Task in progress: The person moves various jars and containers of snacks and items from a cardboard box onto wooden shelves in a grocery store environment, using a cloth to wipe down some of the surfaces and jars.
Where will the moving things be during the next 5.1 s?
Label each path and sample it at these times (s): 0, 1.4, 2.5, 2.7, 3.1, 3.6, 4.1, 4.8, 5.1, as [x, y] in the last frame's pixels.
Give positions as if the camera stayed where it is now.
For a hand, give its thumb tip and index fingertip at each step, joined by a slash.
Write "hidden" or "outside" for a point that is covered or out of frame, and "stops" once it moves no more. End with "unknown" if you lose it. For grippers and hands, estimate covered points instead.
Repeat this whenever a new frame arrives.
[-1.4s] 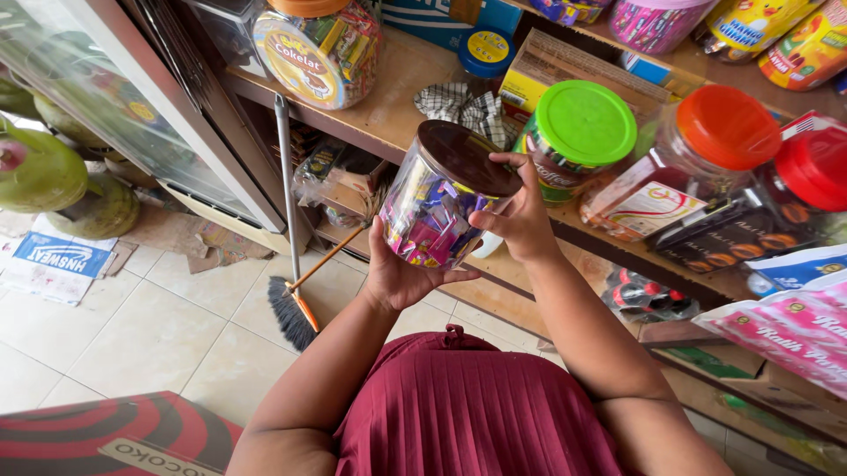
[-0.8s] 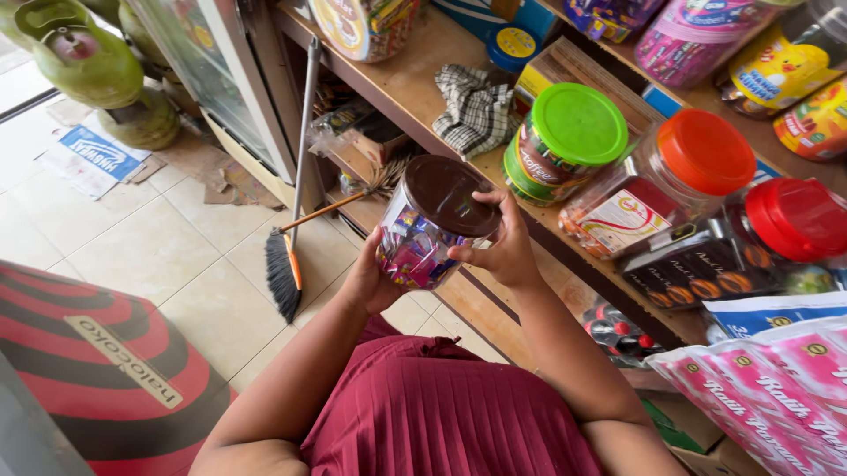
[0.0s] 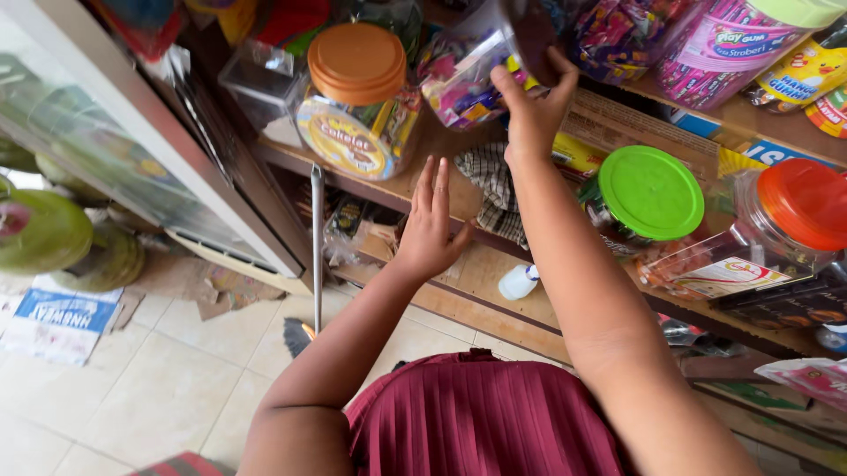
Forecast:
clear candy jar with brown lid: [487, 63] [452, 77] [457, 76] [459, 77] [460, 77] [464, 75] [451, 101] stops
left hand: [473, 221]/[443, 160] [480, 184]/[455, 124] [479, 182]/[451, 121] [479, 181]/[450, 120] [477, 181]/[445, 120] [474, 176]/[448, 122] [465, 190]/[483, 174] [622, 269]/[597, 174] [640, 258]/[593, 164]
right hand: [505, 73]/[551, 48] [468, 99]/[464, 36] [447, 91]/[486, 49] [469, 99]/[468, 34] [458, 97]/[485, 50] [456, 102]/[493, 42] [626, 151]/[636, 109] [661, 309]/[669, 259] [635, 321]/[646, 268]

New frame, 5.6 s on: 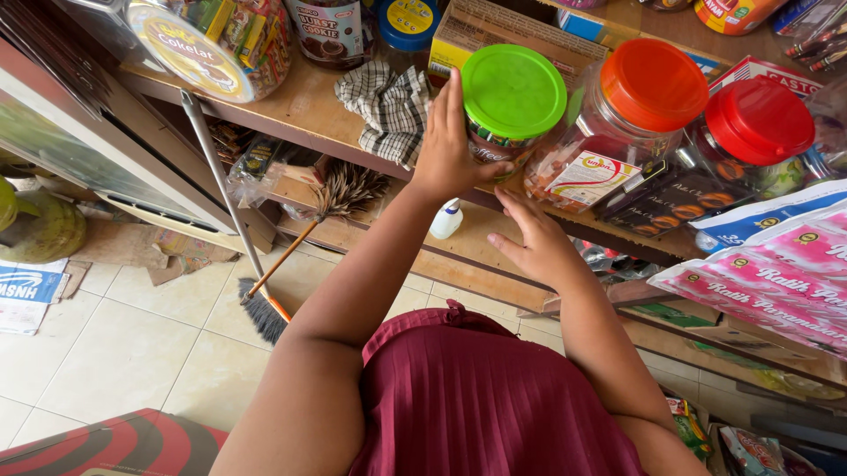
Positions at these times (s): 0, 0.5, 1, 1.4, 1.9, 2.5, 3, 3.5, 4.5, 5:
checkered cloth: [386, 110] [374, 113] [412, 244] [484, 274] [479, 260] [474, 243] stops
toffee jar with bright green lid: [508, 106] [475, 122] stops
left hand: [508, 168]/[452, 72] [394, 155]/[390, 130] [398, 251]/[397, 230] [387, 267]/[396, 241] [447, 292]/[442, 292] [519, 412]/[540, 413] outside outside outside [525, 451]/[563, 470]
right hand: [489, 238]/[498, 187] [473, 252]/[470, 209] [415, 283]/[427, 230] [480, 263]/[508, 246] [535, 310]/[539, 303] outside outside outside outside outside

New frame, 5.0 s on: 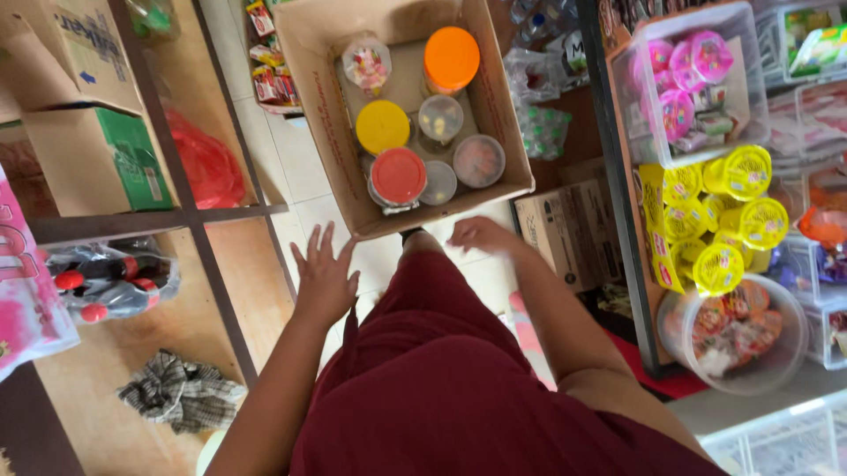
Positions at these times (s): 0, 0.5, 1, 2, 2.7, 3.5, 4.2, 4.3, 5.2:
small clear jar with red lid: [397, 178] [393, 186] [421, 179] [185, 417] outside outside outside outside outside
left hand: [357, 275]/[354, 233] [345, 290]/[333, 254] [338, 311]/[313, 273] outside/[151, 431] outside outside outside outside outside
right hand: [455, 244]/[454, 245] [401, 230]/[385, 160] [432, 219]/[415, 144] outside outside outside outside outside outside

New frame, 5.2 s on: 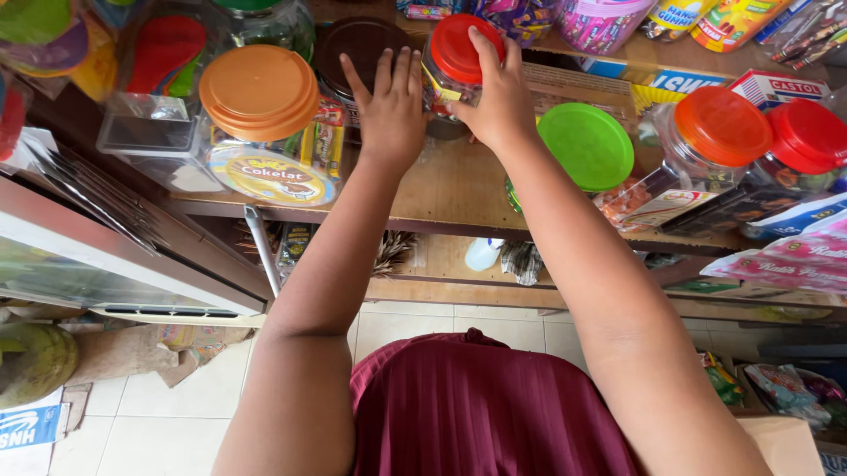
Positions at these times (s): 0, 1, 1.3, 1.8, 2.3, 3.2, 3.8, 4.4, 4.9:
left hand: [423, 109]/[409, 50] [420, 104]/[409, 53] [421, 107]/[408, 51] [434, 109]/[408, 48] [443, 105]/[435, 40] [442, 99]/[436, 32] [503, 218]/[492, 160] [552, 272]/[540, 225] [657, 421]/[700, 399]
right hand: [452, 110]/[473, 28] [445, 95]/[463, 29] [466, 96]/[459, 28] [471, 107]/[498, 18] [486, 117]/[504, 91] [484, 107]/[506, 76] [547, 273]/[566, 237] [578, 354]/[621, 308] outside

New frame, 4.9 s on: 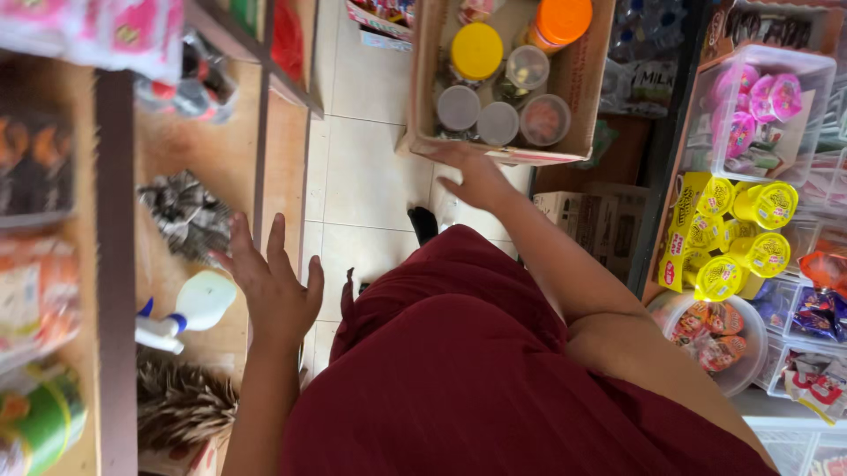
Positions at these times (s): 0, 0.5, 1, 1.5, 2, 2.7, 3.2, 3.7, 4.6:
tall colorful jar with orange lid: [560, 21] [544, 16] outside [458, 118] [223, 351] outside outside outside outside
left hand: [314, 257]/[278, 216] [377, 181]/[355, 135] [375, 189]/[350, 143] [399, 229]/[358, 146] [268, 432]/[87, 393] outside outside outside outside
right hand: [441, 180]/[431, 154] [534, 46]/outside outside [529, 143]/[494, 19] [249, 425]/[119, 393] outside outside outside outside

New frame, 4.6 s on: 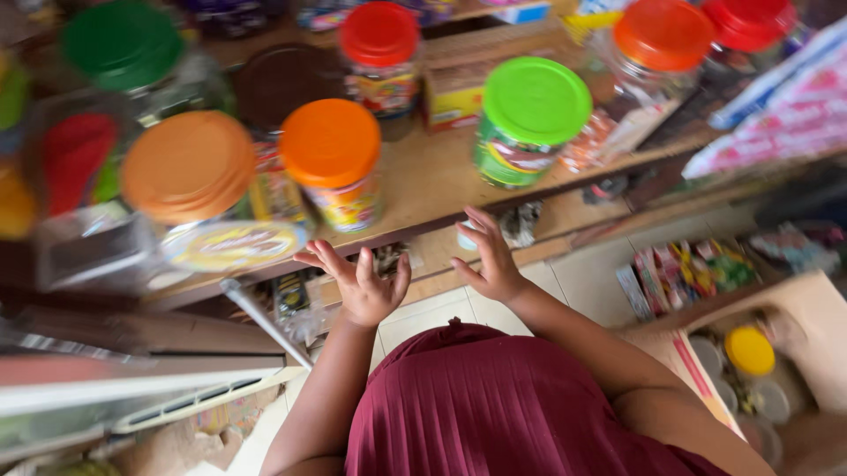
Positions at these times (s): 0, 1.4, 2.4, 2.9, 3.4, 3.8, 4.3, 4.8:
clear jar with yellow lid: [746, 352] [756, 371] [831, 370] [661, 291] [409, 204] [393, 184] [381, 181] [435, 202]
left hand: [402, 256]/[363, 252] [692, 345]/[724, 311] [694, 331]/[703, 279] [566, 303]/[557, 256] [397, 297]/[358, 258] [402, 294]/[373, 247] [404, 288]/[376, 245] [570, 291]/[586, 253]
right hand: [454, 258]/[459, 225] [770, 403]/[818, 386] outside [768, 347]/[749, 244] [456, 231]/[385, 162] [430, 201]/[351, 142] [418, 207]/[356, 142] [674, 356]/[687, 312]

